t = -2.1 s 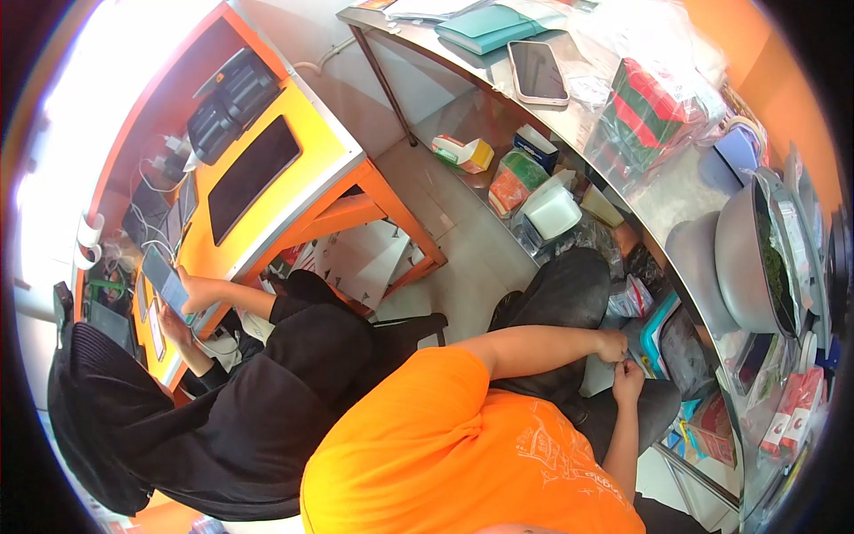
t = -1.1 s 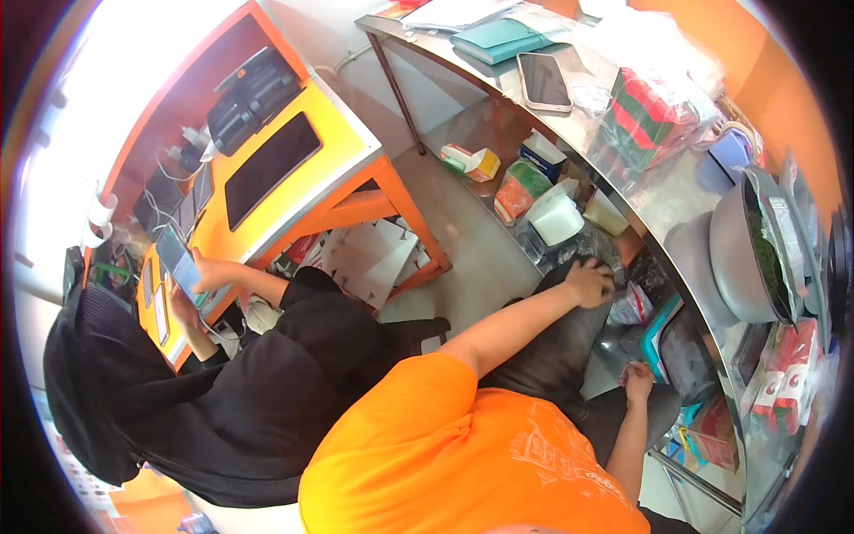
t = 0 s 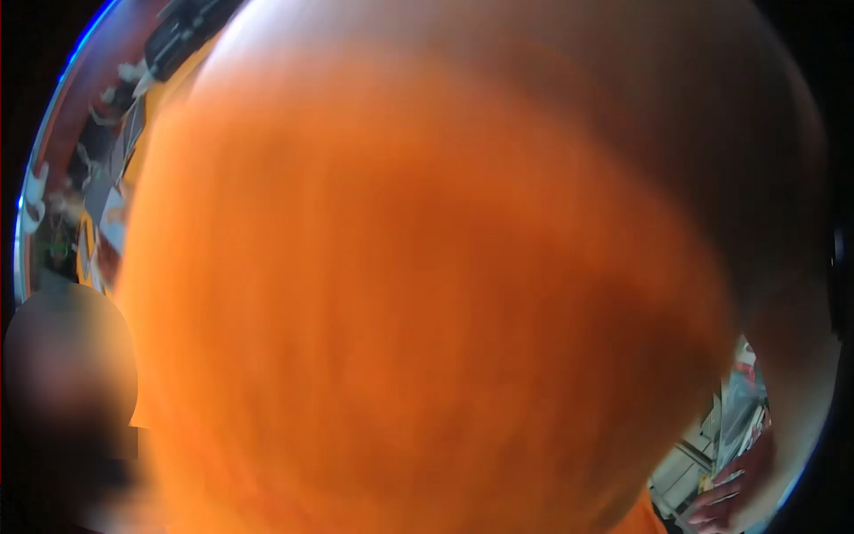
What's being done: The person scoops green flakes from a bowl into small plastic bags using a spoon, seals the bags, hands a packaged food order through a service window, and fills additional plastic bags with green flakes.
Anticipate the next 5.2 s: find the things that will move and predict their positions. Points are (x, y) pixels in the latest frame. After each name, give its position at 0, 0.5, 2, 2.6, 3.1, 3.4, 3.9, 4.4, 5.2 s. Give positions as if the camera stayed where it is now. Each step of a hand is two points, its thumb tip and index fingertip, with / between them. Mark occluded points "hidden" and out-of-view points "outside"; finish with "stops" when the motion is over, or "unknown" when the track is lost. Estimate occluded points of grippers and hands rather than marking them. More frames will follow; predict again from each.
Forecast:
small clear zip bag: hidden hidden hidden (613, 306) (602, 304) stops
left hand: (430, 398)/(471, 332) (216, 195)/(210, 181) unknown

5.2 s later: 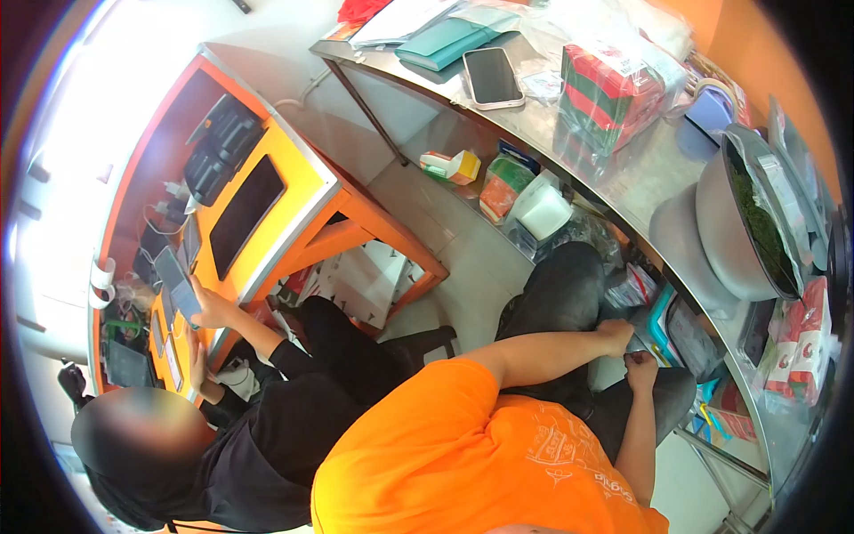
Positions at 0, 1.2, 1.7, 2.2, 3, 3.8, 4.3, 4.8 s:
bagged red and green food boxes with receipt: (614, 96) (614, 96) (614, 96) (614, 96) (614, 96) (614, 96) (614, 96) (620, 79)
left hand: (620, 354)/(623, 339) (626, 373)/(636, 351) (636, 360)/(630, 341) (626, 359)/(621, 334) (637, 350)/(632, 349) (636, 336)/(631, 334) (634, 328)/(632, 326) (629, 323)/(632, 315)
right hand: (630, 357)/(633, 353) (632, 360)/(631, 356) (637, 361)/(639, 359) (630, 361)/(634, 364) (642, 357)/(645, 362) (648, 357)/(647, 361) (619, 316)/(619, 318) (620, 102)/(644, 67)

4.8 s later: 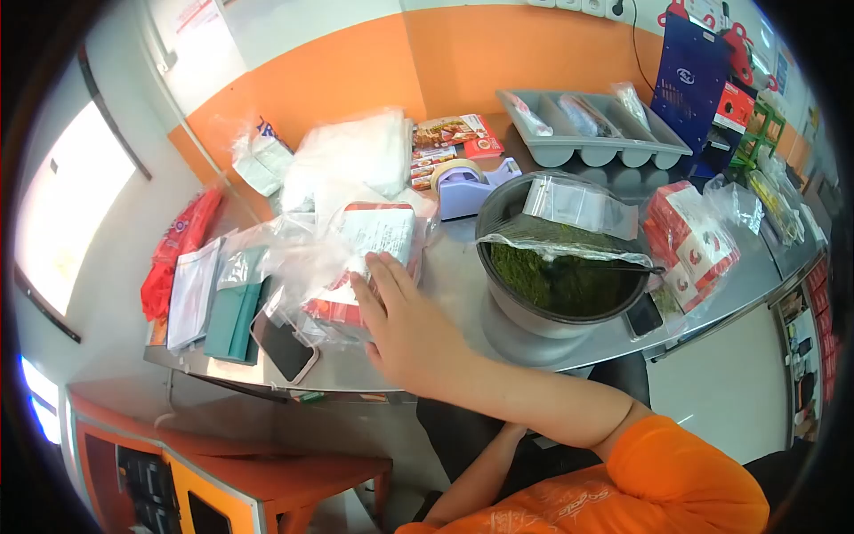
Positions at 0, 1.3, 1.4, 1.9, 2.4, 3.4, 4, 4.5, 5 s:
bagged red and green food boxes with receipt: (366, 267) (356, 267) (353, 269) (352, 283) (350, 280) (315, 294) (251, 300) hidden hidden
small clear zip bag: hidden (376, 321) (365, 305) (347, 326) (346, 327) (303, 495) (230, 489) stops
left hand: (540, 388)/(538, 377) (342, 315)/(330, 327) (328, 293)/(317, 298) (307, 323)/(306, 313) (309, 332)/(309, 317) (284, 506)/(278, 497) (226, 496)/(221, 500) stops
right hand: (373, 330)/(367, 275) (370, 291)/(362, 269) (370, 293)/(360, 271) (365, 298)/(358, 278) (367, 301)/(359, 278) (322, 308)/(313, 280) (281, 240)/(264, 234) unknown

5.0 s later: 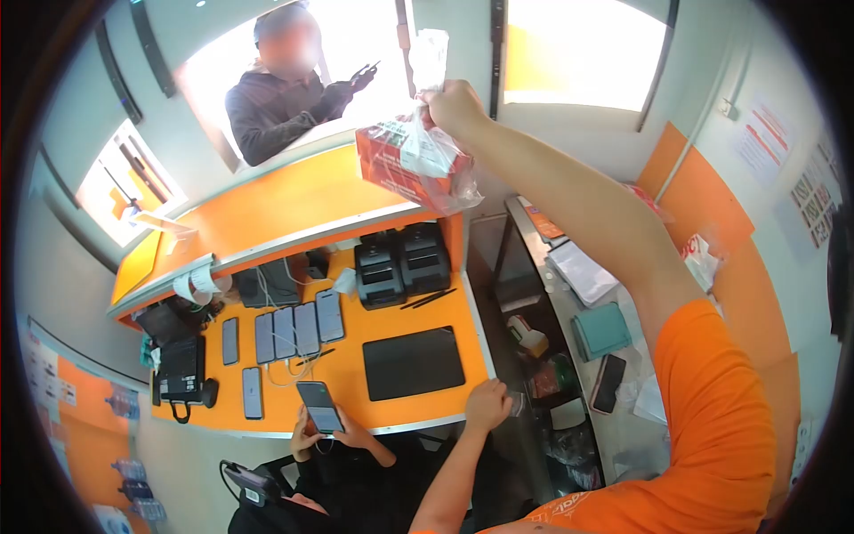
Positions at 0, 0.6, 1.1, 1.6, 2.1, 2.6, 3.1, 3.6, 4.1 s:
bagged red and green food boxes with receipt: (415, 163) (344, 160) (331, 156) (331, 153) (317, 119) (317, 119) hidden hidden hidden
small clear zip bag: (515, 402) (512, 400) (513, 401) (514, 401) (515, 405) (516, 414) (531, 501) (547, 496) (573, 509)
left hand: (508, 396)/(501, 394) (506, 396)/(500, 393) (507, 395)/(500, 393) (508, 396)/(501, 394) (509, 401)/(501, 399) (505, 407)/(500, 405) (522, 492)/(525, 494) (537, 486)/(541, 488) (568, 523)/(574, 493)
right hand: (422, 94)/(421, 104) (350, 95)/(349, 97) (335, 94)/(338, 100) (341, 117)/(350, 125) (506, 382)/(518, 399) (553, 502)/(550, 495) (543, 489)/(545, 474) (568, 488)/(561, 489) (568, 497)/(571, 502)

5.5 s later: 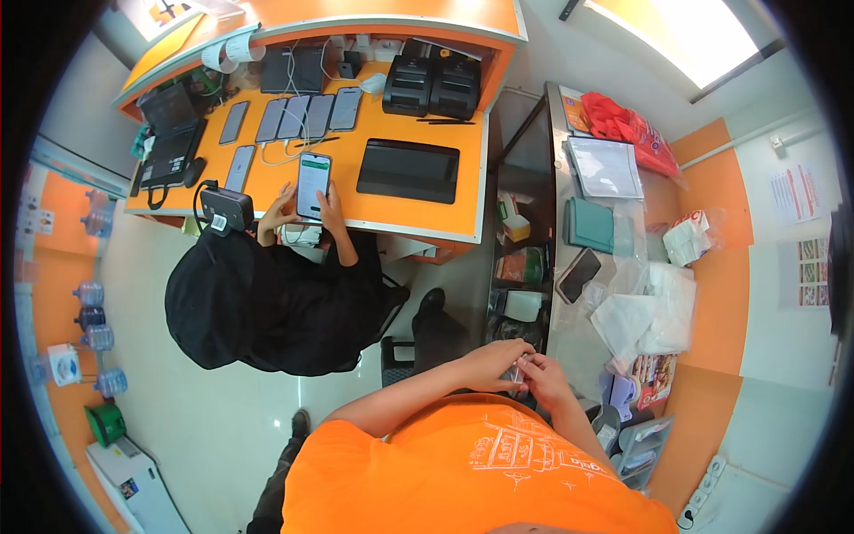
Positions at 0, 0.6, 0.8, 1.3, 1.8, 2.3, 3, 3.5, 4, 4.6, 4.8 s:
small clear zip bag: (518, 372) (515, 368) (518, 369) (512, 404) hidden hidden hidden hidden hidden hidden hidden
left hand: (524, 388)/(532, 355) (520, 382)/(528, 351) (519, 385)/(527, 351) (470, 408)/(473, 393) (478, 434)/(474, 429) (453, 399)/(459, 393) (445, 384)/(459, 382) (458, 410)/(471, 408) (464, 406)/(470, 403) (463, 395)/(466, 393) (463, 399)/(465, 395)
right hand: (521, 364)/(517, 364) (520, 367)/(513, 368) (517, 364)/(515, 370) (508, 399)/(509, 404) (474, 433)/(472, 438) (460, 407)/(460, 404) (462, 396)/(463, 394) (460, 393)/(470, 387) (462, 414)/(463, 415) (550, 511)/(564, 512) (550, 513)/(559, 516)

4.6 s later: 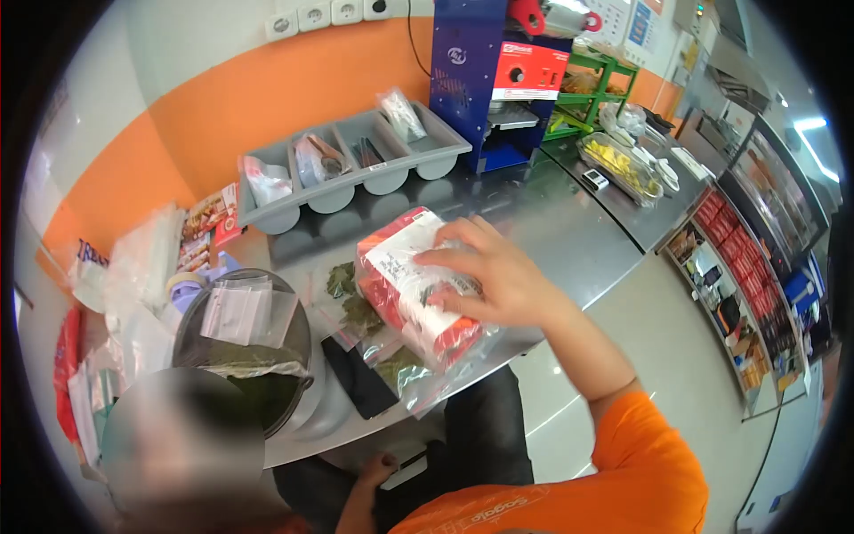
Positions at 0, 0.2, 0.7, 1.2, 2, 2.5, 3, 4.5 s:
bagged red and white food boxes: (422, 287) (422, 287) (422, 287) (426, 287) (478, 201) (156, 393) (174, 396) (172, 404)
right hand: (442, 302)/(424, 264) (451, 294)/(445, 263) (458, 297)/(445, 270) (468, 273)/(442, 243) (511, 87)/(496, 76) unknown

